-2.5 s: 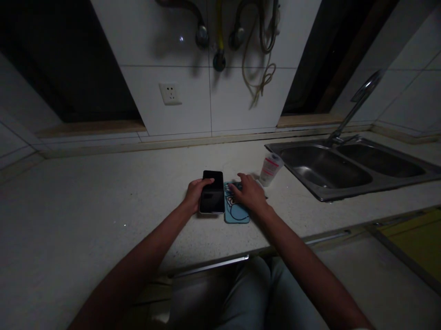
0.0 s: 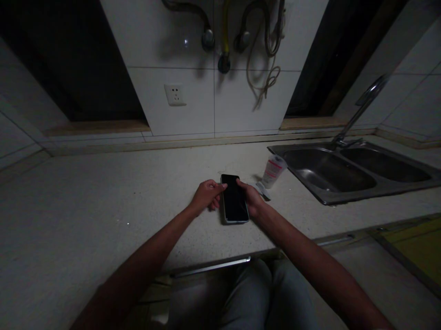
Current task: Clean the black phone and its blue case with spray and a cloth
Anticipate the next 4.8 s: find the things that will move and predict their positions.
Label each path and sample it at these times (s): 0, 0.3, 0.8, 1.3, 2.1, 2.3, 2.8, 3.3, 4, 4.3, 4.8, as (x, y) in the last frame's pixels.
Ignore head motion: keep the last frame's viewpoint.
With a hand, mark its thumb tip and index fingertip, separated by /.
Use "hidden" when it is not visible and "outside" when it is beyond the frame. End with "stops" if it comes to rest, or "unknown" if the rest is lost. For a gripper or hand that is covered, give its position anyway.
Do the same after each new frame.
black phone: (234, 199) (234, 199) (234, 198) (233, 197) (219, 188) (218, 190) (219, 194) (214, 199) stops
blue phone case: (235, 201) (235, 201) (234, 200) (233, 199) (219, 190) (218, 192) (219, 195) (214, 200) stops
left hand: (229, 184)/(220, 190) (226, 182)/(220, 187) (228, 191)/(225, 196) (226, 187)/(224, 192) (206, 173)/(208, 180) (204, 174)/(205, 179) (207, 177)/(207, 186) (206, 183)/(204, 188) (196, 184)/(195, 187) (201, 186)/(197, 190) (212, 186)/(207, 190)
right hand: (234, 181)/(224, 185) (234, 183)/(224, 185) (234, 180)/(225, 184) (229, 183)/(228, 185) (223, 202)/(223, 191) (223, 204)/(223, 192) (223, 193)/(227, 200) (222, 195)/(226, 201) (240, 187)/(242, 193) (238, 189)/(241, 194) (220, 199)/(220, 197)

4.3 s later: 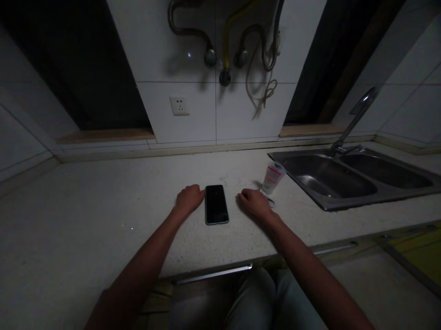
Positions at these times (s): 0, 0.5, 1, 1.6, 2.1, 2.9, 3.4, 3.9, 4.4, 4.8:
black phone: (216, 204) (216, 204) (220, 203) (224, 199) (218, 200) (218, 203) stops
blue phone case: (216, 205) (216, 205) (220, 203) (224, 200) (218, 201) (218, 204) stops
left hand: (203, 191)/(199, 195) (214, 191)/(209, 195) (218, 189)/(212, 199) (217, 187)/(209, 181) (219, 185)/(226, 184) (216, 182)/(226, 187) (216, 182)/(227, 187) (220, 188)/(221, 192) (217, 190)/(210, 186) (218, 190)/(211, 187)
right hand: (239, 194)/(242, 199) (222, 203)/(221, 202) (221, 203)/(218, 194) (230, 196)/(233, 187) (226, 198)/(227, 189) (241, 184)/(241, 190) (234, 190)/(233, 195) (238, 189)/(237, 203) (237, 189)/(240, 206) (233, 191)/(232, 192)

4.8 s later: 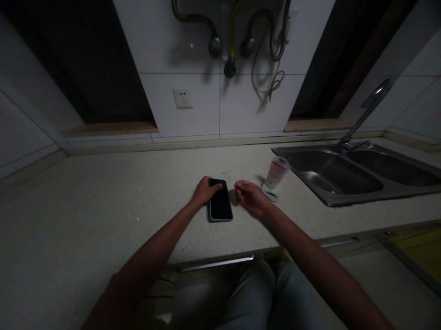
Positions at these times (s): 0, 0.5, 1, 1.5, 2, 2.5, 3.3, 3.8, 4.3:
left hand: (221, 185)/(215, 181) (222, 182)/(216, 180) (220, 184)/(214, 184) (223, 181)/(217, 181) (209, 172)/(223, 180) (207, 172)/(225, 182) (209, 172)/(226, 183) (209, 173)/(223, 182) (212, 173)/(227, 183)
right hand: (237, 185)/(236, 187) (241, 181)/(241, 186) (237, 188)/(235, 192) (232, 191)/(230, 195) (238, 180)/(228, 188) (236, 182)/(234, 188) (234, 187)/(234, 192) stops

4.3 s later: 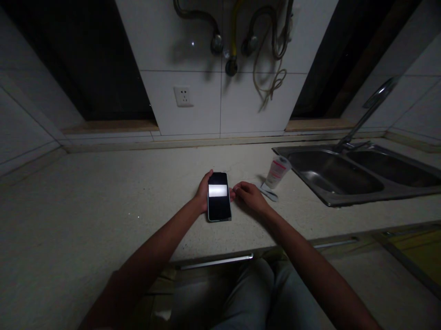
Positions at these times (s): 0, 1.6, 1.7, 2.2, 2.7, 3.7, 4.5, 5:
black phone: (218, 196) (218, 200) (217, 200) (223, 196) (219, 186) (219, 186) (219, 180) (217, 180)
blue phone case: (218, 197) (218, 200) (217, 200) (223, 197) (219, 187) (219, 187) (220, 180) (219, 177)
left hand: (212, 171)/(228, 182) (214, 184)/(208, 187) (213, 184)/(207, 187) (212, 176)/(210, 181) (203, 171)/(202, 176) (207, 174)/(208, 175) (230, 180)/(220, 177) (228, 186)/(221, 179)
right hand: (234, 188)/(234, 193) (233, 189)/(234, 195) (233, 189)/(234, 195) (231, 190)/(228, 194) (232, 188)/(232, 194) (234, 185)/(234, 195) (234, 187)/(231, 190) (230, 191)/(225, 187)

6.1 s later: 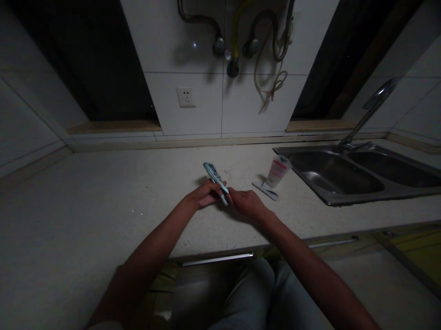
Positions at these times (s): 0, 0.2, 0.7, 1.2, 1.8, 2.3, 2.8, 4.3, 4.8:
black phone: (216, 184) (215, 184) (218, 185) (203, 176) (205, 180) (205, 181) (204, 182) (204, 190) (204, 190)
blue phone case: (217, 179) (217, 179) (230, 175) (235, 180) (231, 186) (233, 186) (230, 183) stops
left hand: (221, 192)/(222, 181) (220, 193)/(223, 180) (215, 194)/(226, 181) (210, 165)/(210, 172) (215, 185)/(201, 177) (214, 185)/(200, 178) (213, 184)/(200, 181) (211, 182)/(200, 180) (211, 178)/(202, 172)
right hand: (226, 198)/(226, 197) (227, 197)/(226, 195) (239, 185)/(237, 186) (249, 178)/(246, 188) (241, 190)/(244, 197) (241, 189)/(244, 195) (241, 191)/(243, 191) (294, 171)/(301, 167) (273, 172)/(278, 171)

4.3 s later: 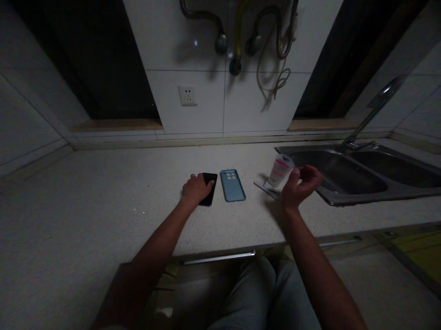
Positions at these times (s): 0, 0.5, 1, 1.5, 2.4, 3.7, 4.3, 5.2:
translucent spray bottle with pink label: (280, 170) (280, 171) (256, 175) (249, 179) (250, 180) (251, 181) (255, 179) (280, 171)
clear bottle cap: hidden hidden (246, 185) (239, 187) (240, 187) (241, 187) (240, 193) (258, 174)
left hand: (212, 181)/(202, 179) (213, 176)/(203, 171) (239, 188)/(236, 177) (247, 195)/(240, 182) (245, 190)/(243, 183) (244, 190)/(244, 183) (244, 192)/(246, 183) (256, 191)/(261, 187)
right hand: (297, 170)/(304, 166) (275, 171)/(280, 170) (261, 173)/(261, 172) (255, 176)/(255, 174) (258, 175)/(256, 175) (259, 176)/(258, 175) (262, 172)/(261, 171) (287, 172)/(287, 168)

